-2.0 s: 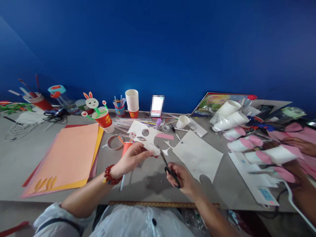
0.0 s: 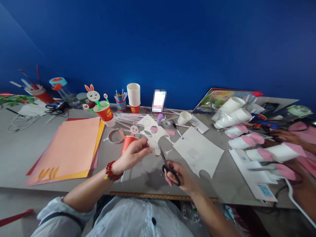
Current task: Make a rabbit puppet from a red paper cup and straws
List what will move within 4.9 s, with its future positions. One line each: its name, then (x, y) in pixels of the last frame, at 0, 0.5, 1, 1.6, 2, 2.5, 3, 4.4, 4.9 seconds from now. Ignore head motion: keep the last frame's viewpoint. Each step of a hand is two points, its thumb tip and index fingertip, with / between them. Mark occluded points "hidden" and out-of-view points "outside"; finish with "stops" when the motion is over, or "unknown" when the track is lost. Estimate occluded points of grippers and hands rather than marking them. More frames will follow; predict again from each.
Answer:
white paper scrap with cut-out holes: (154, 132) (156, 131) (158, 131) (163, 132) (164, 132) (170, 136) (170, 137) (173, 142) (176, 146)
left hand: (154, 148)/(153, 151) (154, 146)/(152, 151) (154, 147)/(150, 151) (155, 146)/(150, 150) (156, 148)/(154, 150) (158, 151)/(156, 155) stops
right hand: (167, 173)/(170, 175) (168, 172)/(171, 175) (167, 174)/(173, 176) (165, 174)/(174, 176) (160, 170)/(168, 172) (166, 175)/(168, 175) (168, 175)/(169, 175) (164, 173)/(172, 174) (163, 174)/(174, 178)

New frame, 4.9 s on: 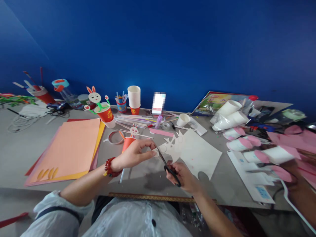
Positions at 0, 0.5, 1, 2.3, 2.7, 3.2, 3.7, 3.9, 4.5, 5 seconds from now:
white paper scrap with cut-out holes: (175, 146) (176, 150) (174, 155) (176, 159) (176, 152) (175, 154) (177, 159) (176, 156) (174, 158) (174, 160)
right hand: (162, 174)/(173, 178) (162, 175)/(174, 178) (161, 175)/(170, 179) (162, 173)/(169, 178) (166, 174)/(166, 181) (166, 174)/(165, 176) (166, 175)/(166, 176) (166, 172)/(165, 174) (163, 171)/(162, 172) (164, 171)/(162, 173)

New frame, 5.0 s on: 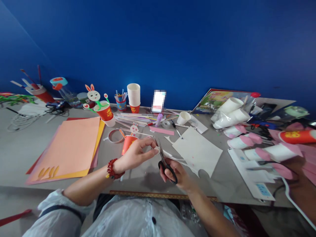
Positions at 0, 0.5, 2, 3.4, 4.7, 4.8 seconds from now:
right hand: (164, 169)/(163, 171) (165, 169)/(164, 172) (163, 169)/(163, 169) (167, 168)/(167, 171) (168, 168)/(170, 170) (168, 168)/(171, 170)

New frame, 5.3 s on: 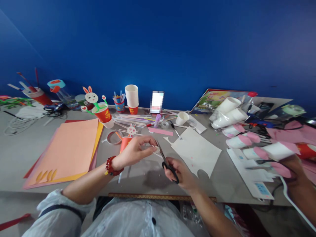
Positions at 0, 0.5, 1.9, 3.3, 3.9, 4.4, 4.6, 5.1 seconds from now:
black-handled scissors: (166, 163) (165, 163) (168, 161) (172, 156) (181, 155) (173, 158) (170, 165) (169, 167)
white paper scrap with cut-out holes: (159, 157) (158, 158) (146, 161) (159, 167) (165, 161) (159, 158) (158, 160) (157, 163)
small white paper oval: (156, 149) (155, 151) (154, 149) (151, 144) (154, 150) hidden hidden hidden
left hand: (158, 147)/(156, 150) (157, 149)/(155, 153) (155, 147)/(153, 150) (153, 143)/(151, 144) (157, 142)/(161, 142) (162, 150)/(156, 151) (161, 151)/(158, 149) (162, 154)/(160, 149)
right hand: (166, 171)/(169, 172) (165, 172)/(167, 173) (167, 167)/(170, 169) (163, 165)/(166, 160) (171, 159)/(174, 155) (167, 161)/(169, 160) (170, 174)/(168, 172) (169, 174)/(168, 173)

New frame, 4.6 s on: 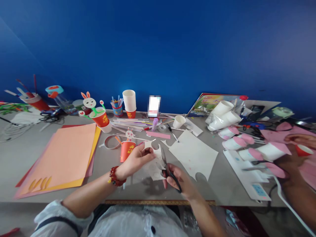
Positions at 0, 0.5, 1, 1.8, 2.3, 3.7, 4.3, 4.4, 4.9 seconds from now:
white paper scrap with cut-out holes: (155, 163) (153, 167) (153, 167) (153, 166) (153, 166) (150, 168) (148, 168) (148, 168) (149, 150)
left hand: (158, 155)/(155, 153) (159, 157)/(157, 153) (159, 157)/(157, 154) (158, 156)/(156, 154) (158, 156)/(155, 155) (158, 160)/(149, 154) (157, 161)/(150, 157) (158, 161)/(151, 158) (157, 154)/(156, 154)
right hand: (167, 177)/(166, 176) (166, 178)/(165, 177) (165, 177)/(165, 177) (164, 175)/(166, 178) (165, 176)/(167, 177) (166, 177)/(173, 178) (165, 181)/(176, 179) (165, 180)/(176, 179) (161, 174)/(168, 175)

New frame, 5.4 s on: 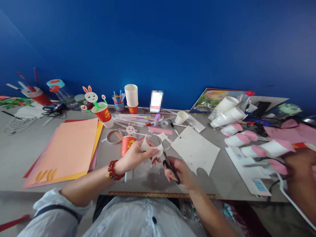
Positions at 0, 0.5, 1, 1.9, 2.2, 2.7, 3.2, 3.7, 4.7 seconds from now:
black-handled scissors: (167, 163) (167, 163) (167, 162) (169, 164) (172, 157) (166, 160) stops
white paper scrap with cut-out holes: (151, 147) (150, 146) (150, 146) (150, 148) (156, 137) (153, 133) (152, 133) (152, 133) (155, 132)
left hand: (161, 149)/(157, 154) (158, 149)/(157, 154) (157, 149)/(156, 152) (159, 151)/(156, 153) (153, 148)/(154, 138) (160, 143)/(160, 145) (160, 144)/(158, 143) stops
right hand: (164, 170)/(168, 170) (164, 168)/(169, 170) (163, 166)/(170, 170) (164, 171)/(173, 172) (167, 161)/(172, 167) (162, 164)/(165, 167) stops

